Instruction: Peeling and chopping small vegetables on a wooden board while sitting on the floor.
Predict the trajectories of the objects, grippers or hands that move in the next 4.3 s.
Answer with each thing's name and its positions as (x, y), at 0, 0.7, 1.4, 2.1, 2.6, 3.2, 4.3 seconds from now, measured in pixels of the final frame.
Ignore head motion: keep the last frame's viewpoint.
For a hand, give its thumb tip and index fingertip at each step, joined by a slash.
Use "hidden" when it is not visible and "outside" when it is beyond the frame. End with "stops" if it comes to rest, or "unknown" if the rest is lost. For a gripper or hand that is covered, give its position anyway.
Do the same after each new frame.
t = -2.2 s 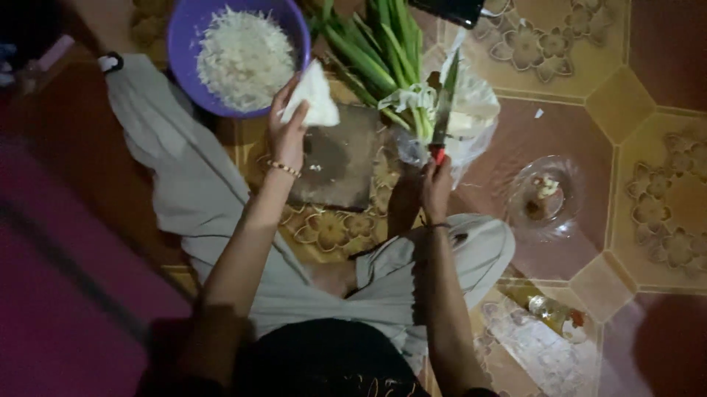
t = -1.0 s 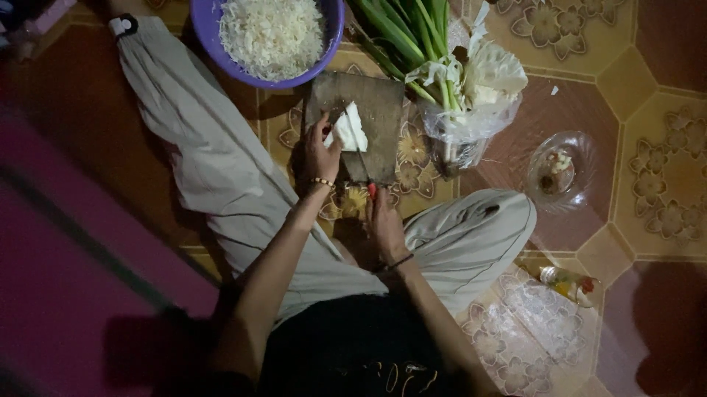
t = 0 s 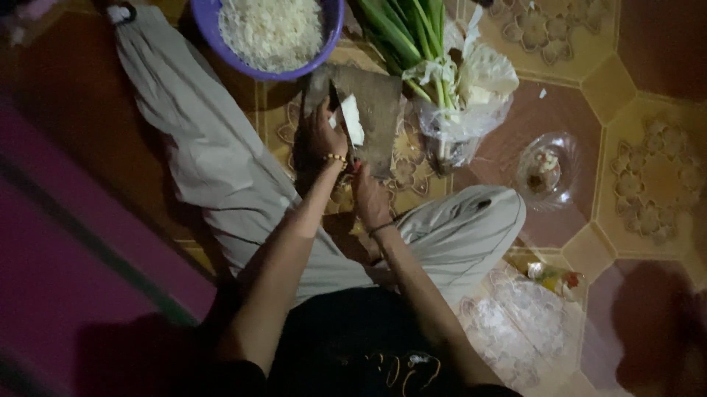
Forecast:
red-handled kitchen knife: (345, 132) (359, 143) (367, 139) (367, 151) (361, 156) (357, 154) (375, 143)
white cabbage wedge: (348, 120) (347, 121) (353, 128) (349, 126) (346, 127) (348, 131) (367, 141)
left hand: (341, 112)/(331, 100) (346, 123)/(331, 104) (343, 121)/(331, 106) (344, 133)/(320, 109) (338, 128)/(315, 108) (336, 128)/(314, 104) (333, 135)/(327, 117)
right hand: (360, 183)/(367, 166) (368, 188)/(373, 181) (378, 181)/(383, 179) (386, 184)/(393, 172) (387, 187)/(387, 169) (375, 180)/(383, 177) (397, 181)/(403, 166)

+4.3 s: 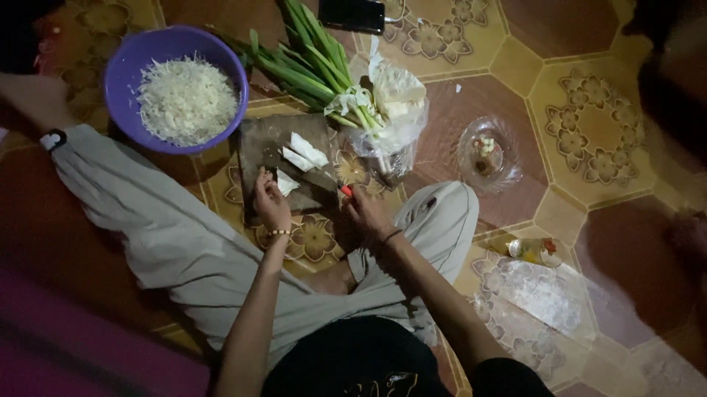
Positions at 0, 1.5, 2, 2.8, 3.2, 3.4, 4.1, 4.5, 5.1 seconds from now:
red-handled kitchen knife: (318, 179) (314, 169) (301, 170) (292, 164) (296, 165) (293, 162) (303, 168) (326, 161) (295, 164)
white cabbage wedge: (286, 183) (258, 198) (258, 198) (258, 198) (258, 198) (258, 198) (258, 198) (264, 192) (234, 193)
wooden cutting board: (286, 162) (296, 166) (284, 170) (268, 171) stops
left hand: (273, 183)/(263, 169) (269, 200)/(247, 184) (269, 211)/(241, 195) (203, 149)/(198, 153) (150, 117)/(120, 133) (165, 141)/(149, 130) (241, 163)/(230, 158) (280, 190)/(260, 176) (254, 188)/(233, 165)
right hand: (349, 206)/(351, 191) (345, 193)/(349, 180) (328, 192)/(336, 168) (330, 199)/(339, 163) (337, 199)/(340, 165) (336, 198)/(337, 164) (342, 196)/(337, 170) (335, 187)/(337, 177) (324, 198)/(323, 183)

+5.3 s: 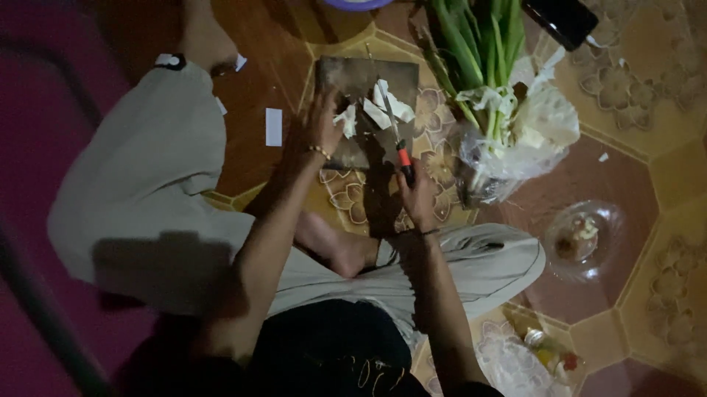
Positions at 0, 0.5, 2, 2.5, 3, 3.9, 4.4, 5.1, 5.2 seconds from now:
red-handled kitchen knife: (393, 124) (383, 132) (368, 152) (367, 156) (367, 159) (363, 147) (361, 143) (365, 160) (365, 162)
white cabbage wedge: (347, 120) (334, 124) (337, 104) stops
left hand: (341, 120)/(339, 90) (345, 127)/(344, 109) (342, 125)/(349, 96) (358, 129)/(350, 115) (351, 126)/(348, 104) stops
right hand: (398, 174)/(407, 161) (388, 178)/(397, 169) (383, 199)/(386, 176) (377, 201)/(385, 177) (374, 201)/(384, 176) (372, 189)/(379, 168) (368, 189)/(374, 170) (371, 200)/(380, 177) (371, 204)/(378, 181)

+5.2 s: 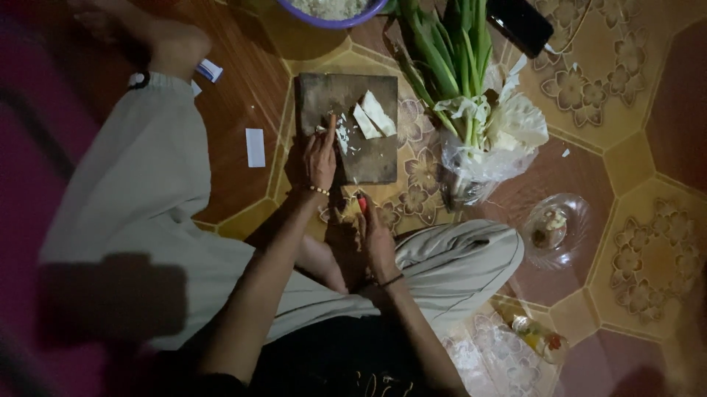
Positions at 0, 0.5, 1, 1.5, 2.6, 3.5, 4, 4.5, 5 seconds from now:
red-handled kitchen knife: (351, 174) (351, 174) (348, 157) (354, 178) (348, 176) (341, 156) (338, 150) (345, 167) (345, 172)
right hand: (360, 216)/(366, 193) (357, 214)/(363, 193) (359, 201)/(366, 186) (362, 225)/(370, 203) (358, 220)/(366, 204) (353, 202)/(360, 186) (349, 197)/(357, 176) (355, 207)/(356, 193) (354, 215)/(361, 197)

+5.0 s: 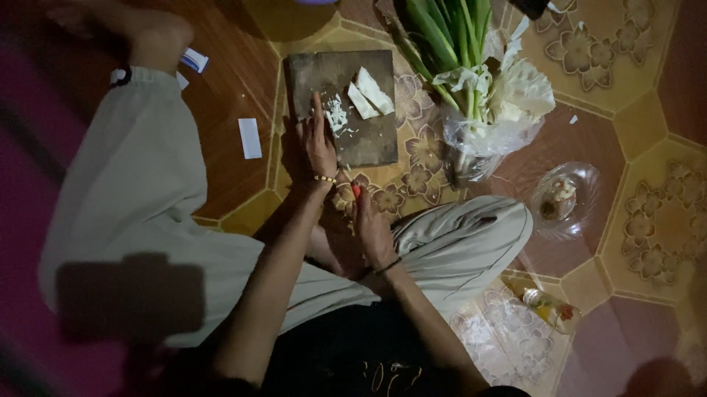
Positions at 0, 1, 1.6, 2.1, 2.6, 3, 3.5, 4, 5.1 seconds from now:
red-handled kitchen knife: (341, 161) (334, 135) (345, 164) (333, 140) (334, 146) (342, 153) (332, 134) (343, 160) (346, 154)
right hand: (353, 204)/(359, 185) (349, 183)/(357, 162) (357, 209)/(366, 187) (349, 188)/(355, 167) (345, 186)/(353, 174) (356, 194)/(365, 172) (344, 182)/(350, 161) (358, 209)/(363, 185) (362, 199)/(365, 181)

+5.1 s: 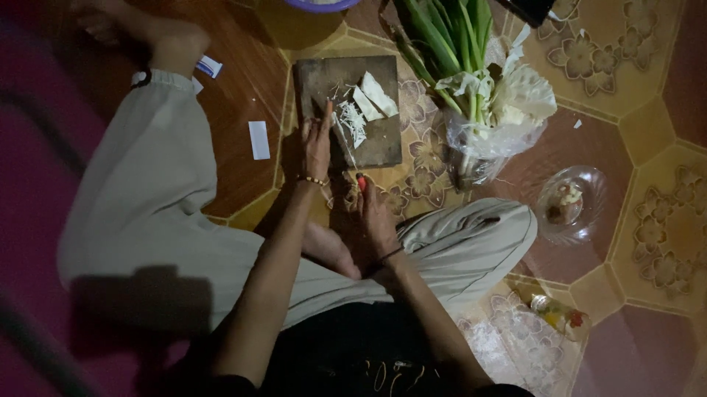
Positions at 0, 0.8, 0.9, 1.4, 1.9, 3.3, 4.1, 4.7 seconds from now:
left hand: (325, 128)/(332, 104) (325, 122)/(311, 89) (326, 121)/(314, 88) (329, 119)/(313, 87) (329, 119)/(311, 87) (324, 122)/(307, 93) stops
right hand: (363, 197)/(366, 179) (350, 204)/(354, 175) (341, 203)/(360, 177) (349, 203)/(355, 172) (364, 198)/(369, 178) (357, 201)/(363, 181) (351, 195)/(363, 177) (358, 199)/(366, 180)

